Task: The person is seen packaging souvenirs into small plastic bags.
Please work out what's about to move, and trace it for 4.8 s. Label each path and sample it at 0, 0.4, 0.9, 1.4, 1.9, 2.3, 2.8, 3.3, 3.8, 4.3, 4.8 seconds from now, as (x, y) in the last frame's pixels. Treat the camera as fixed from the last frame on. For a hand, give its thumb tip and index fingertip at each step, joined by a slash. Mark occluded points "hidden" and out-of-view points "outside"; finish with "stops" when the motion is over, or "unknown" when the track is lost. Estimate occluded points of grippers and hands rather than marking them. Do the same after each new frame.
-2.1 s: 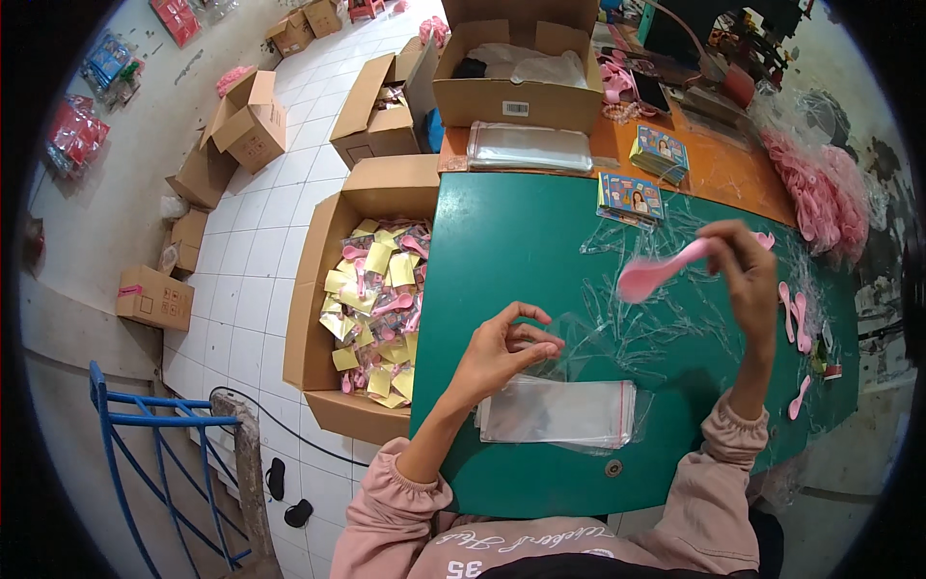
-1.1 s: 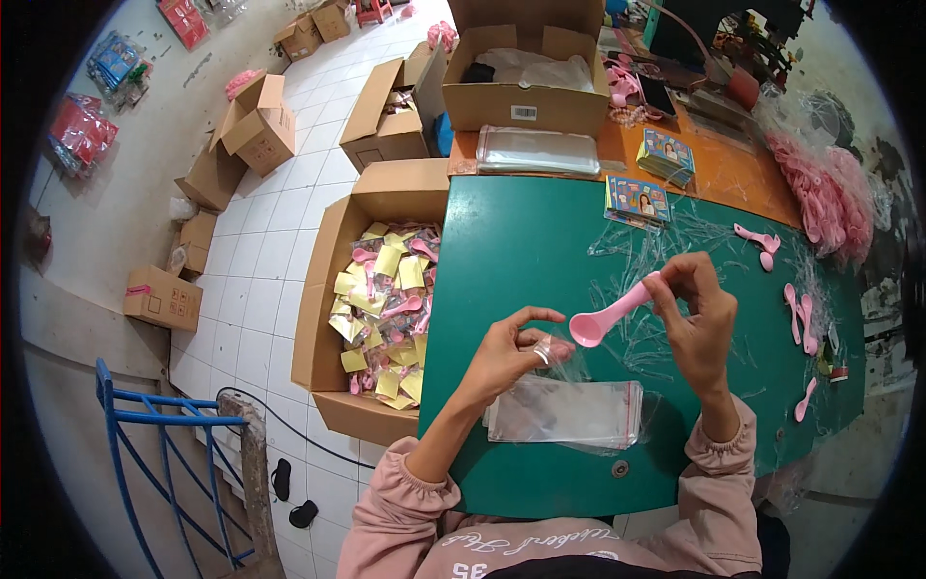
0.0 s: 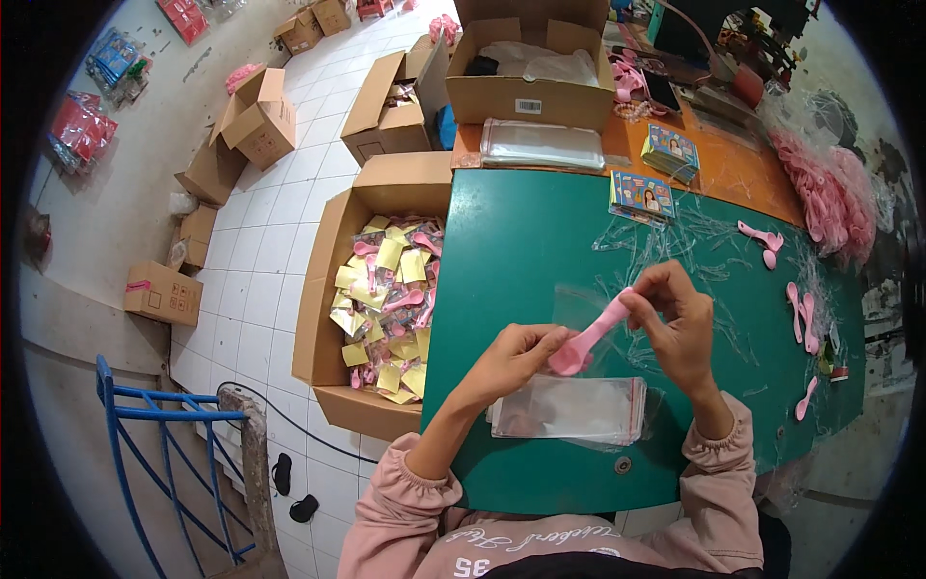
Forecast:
pink plastic spoon: (590, 336) (549, 361) (531, 353) (537, 353) (544, 355) (551, 350) (577, 374) (578, 329) (596, 284) hidden hidden
clear plastic bag: (579, 333) (566, 322) (553, 315) (563, 319) (570, 339) (574, 338) (587, 357) (593, 314) (610, 283) (572, 285) (568, 290)
printed card with yellow back: (642, 194) (642, 194) (655, 182) (658, 201) (673, 293) (676, 291) (603, 350) (587, 313) (592, 279) (574, 267) (567, 280)
left hand: (567, 329)/(581, 329) (552, 296)/(575, 307) (551, 290)/(571, 299) (565, 295)/(581, 308) (575, 305)/(588, 318) (574, 305)/(585, 319) (595, 349)/(600, 297) (560, 332)/(568, 266) (555, 312)/(528, 257) (544, 336)/(519, 286) (542, 321)/(511, 283)
right hand: (622, 296)/(630, 289) (657, 176)/(661, 173) (655, 192)/(673, 180) (674, 212)/(668, 187) (685, 275)/(674, 248) (684, 279)/(674, 251) (622, 340)/(614, 321) (618, 305)/(637, 297) (613, 286)/(622, 274) (565, 354)/(565, 330) (556, 370)/(557, 356)

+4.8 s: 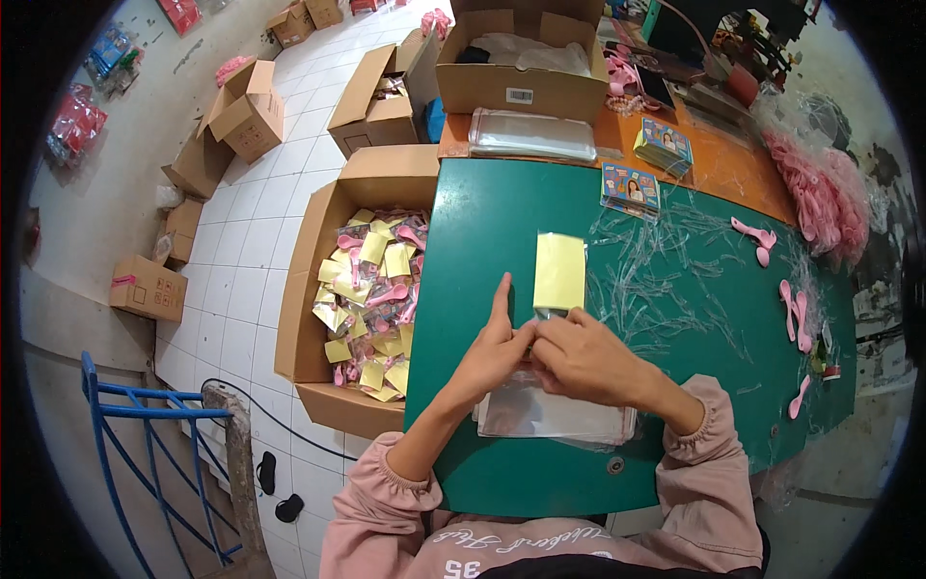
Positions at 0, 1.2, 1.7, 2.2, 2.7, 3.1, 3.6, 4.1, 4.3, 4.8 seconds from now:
pink plastic spoon: hidden (568, 320) (581, 305) (576, 313) (572, 316) (571, 315) (575, 313) (574, 316) (573, 316) hidden
clear plastic bag: (558, 284) (555, 291) (558, 287) (551, 284) (546, 286) (546, 284) (547, 283) (546, 284) (547, 284) (354, 268)
printed card with yellow back: (558, 271) (555, 273) (556, 270) (548, 274) (545, 277) (545, 275) (546, 274) (545, 276) (546, 275) (351, 262)
left hand: (531, 316)/(499, 276) (530, 307)/(543, 288) (533, 319)/(541, 296) (547, 326)/(536, 320) (541, 321)/(529, 312) (533, 317)/(519, 307) (538, 313)/(515, 289) (537, 321)/(524, 280) (538, 318)/(520, 275) (357, 301)/(335, 267)
right hand: (546, 366)/(547, 352) (677, 276)/(683, 233) (588, 318)/(595, 303) (581, 308)/(582, 309) (582, 304)/(588, 298) (579, 303)/(584, 288) (582, 302)/(591, 291) (577, 308)/(576, 273) (576, 308)/(573, 273) (733, 218)/(734, 205)

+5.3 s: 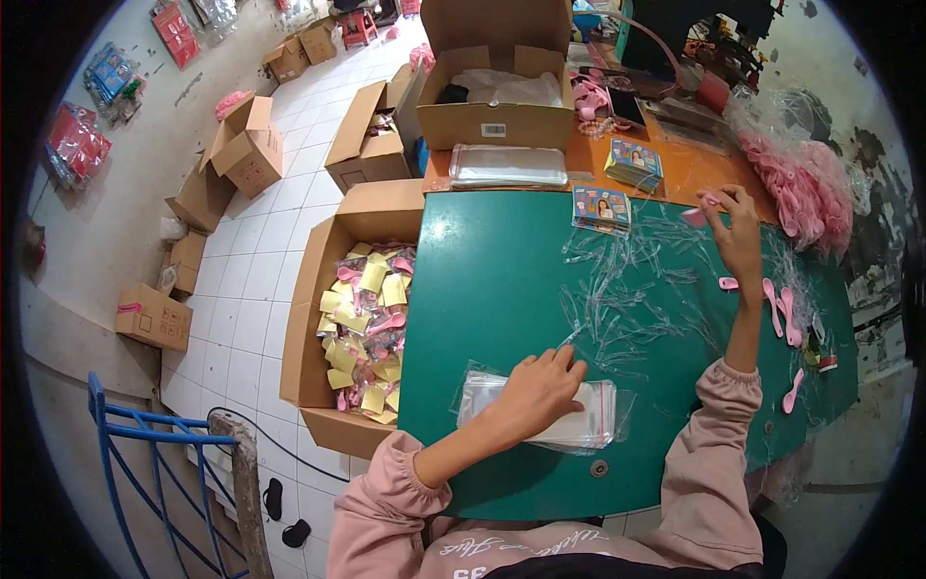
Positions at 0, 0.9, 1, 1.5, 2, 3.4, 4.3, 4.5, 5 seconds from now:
pink plastic spoon: (705, 211) (597, 346) (595, 353) (618, 345) (623, 240) (495, 289) (508, 303) (521, 310) (530, 320)
clear plastic bag: (543, 411) (536, 412) (536, 411) (529, 397) (506, 331) (526, 283) (534, 295) (541, 306) (557, 316)
printed card with yellow back: (600, 206) (600, 206) (600, 206) (600, 206) (600, 206) (600, 206) (611, 230) (594, 264) (596, 297)
left hand: (579, 396)/(571, 375) (554, 372)/(556, 361) (555, 372)/(558, 360) (533, 378)/(568, 340) (526, 288)/(525, 285) (525, 240)/(550, 253) (539, 260)/(559, 276) (548, 270)/(559, 292) (559, 293)/(569, 305)
right hand: (708, 200)/(707, 195) (637, 318)/(636, 300) (633, 323)/(632, 306) (653, 299)/(653, 277) (674, 224)/(681, 214) (612, 198)/(592, 201) (634, 216)/(629, 196) (622, 240)/(610, 219) (612, 273)/(605, 252)

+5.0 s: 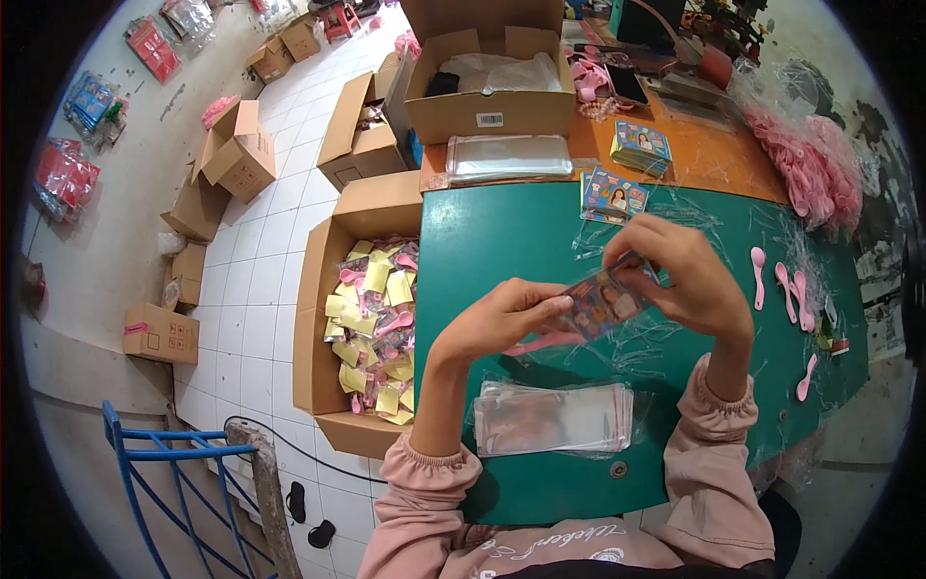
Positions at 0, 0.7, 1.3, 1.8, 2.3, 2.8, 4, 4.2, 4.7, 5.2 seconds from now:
pink plastic spoon: (543, 343) (547, 293) hidden hidden hidden (547, 282) (562, 283) stops
clear plastic bag: (567, 321) (564, 280) (541, 242) (542, 242) (542, 248) (537, 262) (545, 255) stops
printed card with yellow back: (608, 298) (549, 271) (545, 219) (547, 221) (543, 231) (538, 244) stops
left hand: (568, 298)/(579, 308) (514, 293)/(517, 257) (513, 262)/(499, 244) (506, 280)/(505, 254) (519, 299)/(522, 258) (518, 282)/(518, 248) (530, 287)/(525, 282) (532, 289)/(523, 285) (533, 281)/(518, 266) (533, 284)/(524, 257)
right hand: (624, 277)/(616, 256) (588, 271)/(606, 262) (539, 290)/(540, 263) (529, 308)/(533, 293) (526, 309)/(537, 301) (568, 332)/(572, 324) (571, 277)/(576, 274) (569, 270)/(573, 272) (568, 266)/(581, 262) (567, 270)/(567, 246)

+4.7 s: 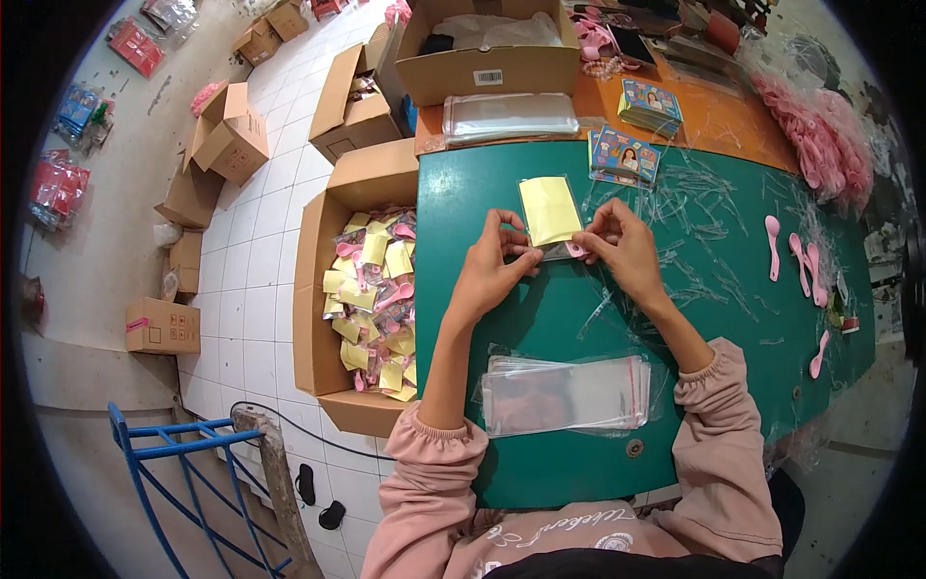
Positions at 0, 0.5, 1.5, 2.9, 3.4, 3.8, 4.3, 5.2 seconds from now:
clear plastic bag: (551, 219) (552, 218) (316, 293) hidden hidden hidden hidden hidden
printed card with yellow back: (550, 210) (551, 209) (309, 293) hidden hidden hidden hidden hidden
pink plastic spoon: (774, 246) (774, 246) (774, 246) (669, 262) (606, 313) (570, 306) (547, 331) (570, 333)
clear plastic bag: hidden hidden hidden (576, 341) (568, 339) (567, 312) (560, 301) (581, 320)
printed card with yellow back: (627, 156) (627, 156) (627, 156) (627, 156) (627, 156) (627, 156) (624, 155) (650, 312)
left hand: (541, 246)/(524, 230) (541, 250)/(530, 221) (300, 296)/(293, 279) (572, 317)/(559, 304) (566, 304)/(559, 282) (552, 296)/(570, 301) (536, 285)/(552, 279) (585, 307)/(589, 298)
right hand: (578, 230)/(591, 225) (576, 235)/(576, 209) (766, 182)/(756, 167) (708, 228)/(708, 218) (637, 272)/(642, 256) (610, 293)/(604, 250) (645, 153)/(655, 139) (695, 296)/(676, 279)

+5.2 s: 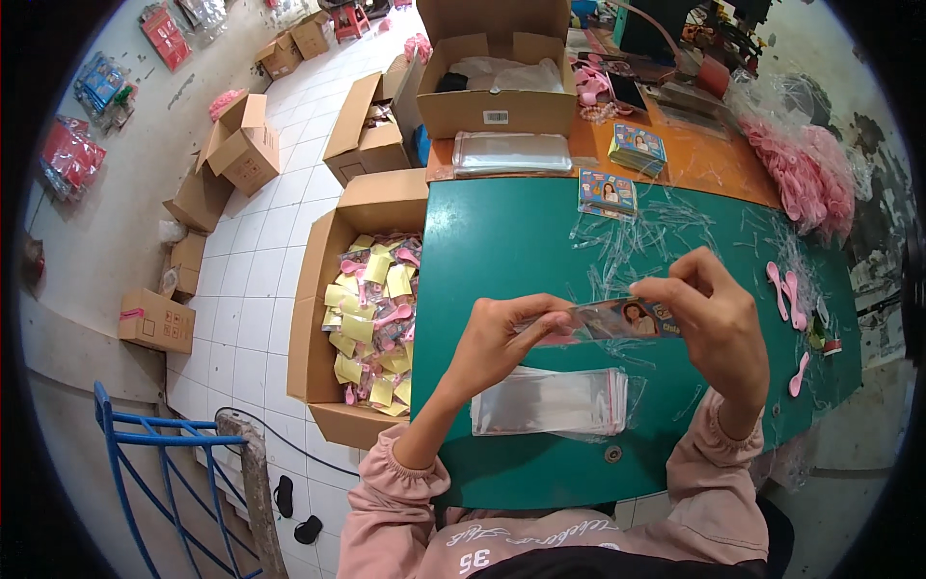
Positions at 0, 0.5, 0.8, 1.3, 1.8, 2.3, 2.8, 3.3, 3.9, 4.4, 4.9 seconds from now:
pink plastic spoon: (554, 337) (558, 376) (545, 385) (548, 333) (575, 320) (567, 345) (560, 365) (554, 382) (543, 400) stops
clear plastic bag: (564, 327) (567, 363) (554, 369) (564, 316) (596, 311) (539, 331) (538, 348) (535, 361) (528, 376) stops
printed card with yellow back: (625, 318) (579, 352) (560, 360) (558, 310) (571, 299) (538, 316) (537, 329) (533, 341) (526, 358) stops
left hand: (568, 314)/(572, 309) (587, 334)/(557, 257) (578, 326)/(531, 261) (519, 331)/(496, 266) (520, 325)/(503, 275) (524, 376)/(492, 322) (512, 396)/(476, 352) (505, 402)/(480, 361) (508, 421)/(501, 382) (501, 434)/(512, 419) (500, 435)/(506, 411)
right hand: (664, 302)/(645, 285) (589, 351)/(582, 319) (574, 360)/(566, 338) (607, 303)/(616, 302) (606, 305)/(612, 299) (562, 392)/(552, 368) (542, 420)/(546, 404) (537, 438)/(532, 427) (630, 404)/(631, 393) (547, 470)/(539, 442) (513, 476)/(515, 467)

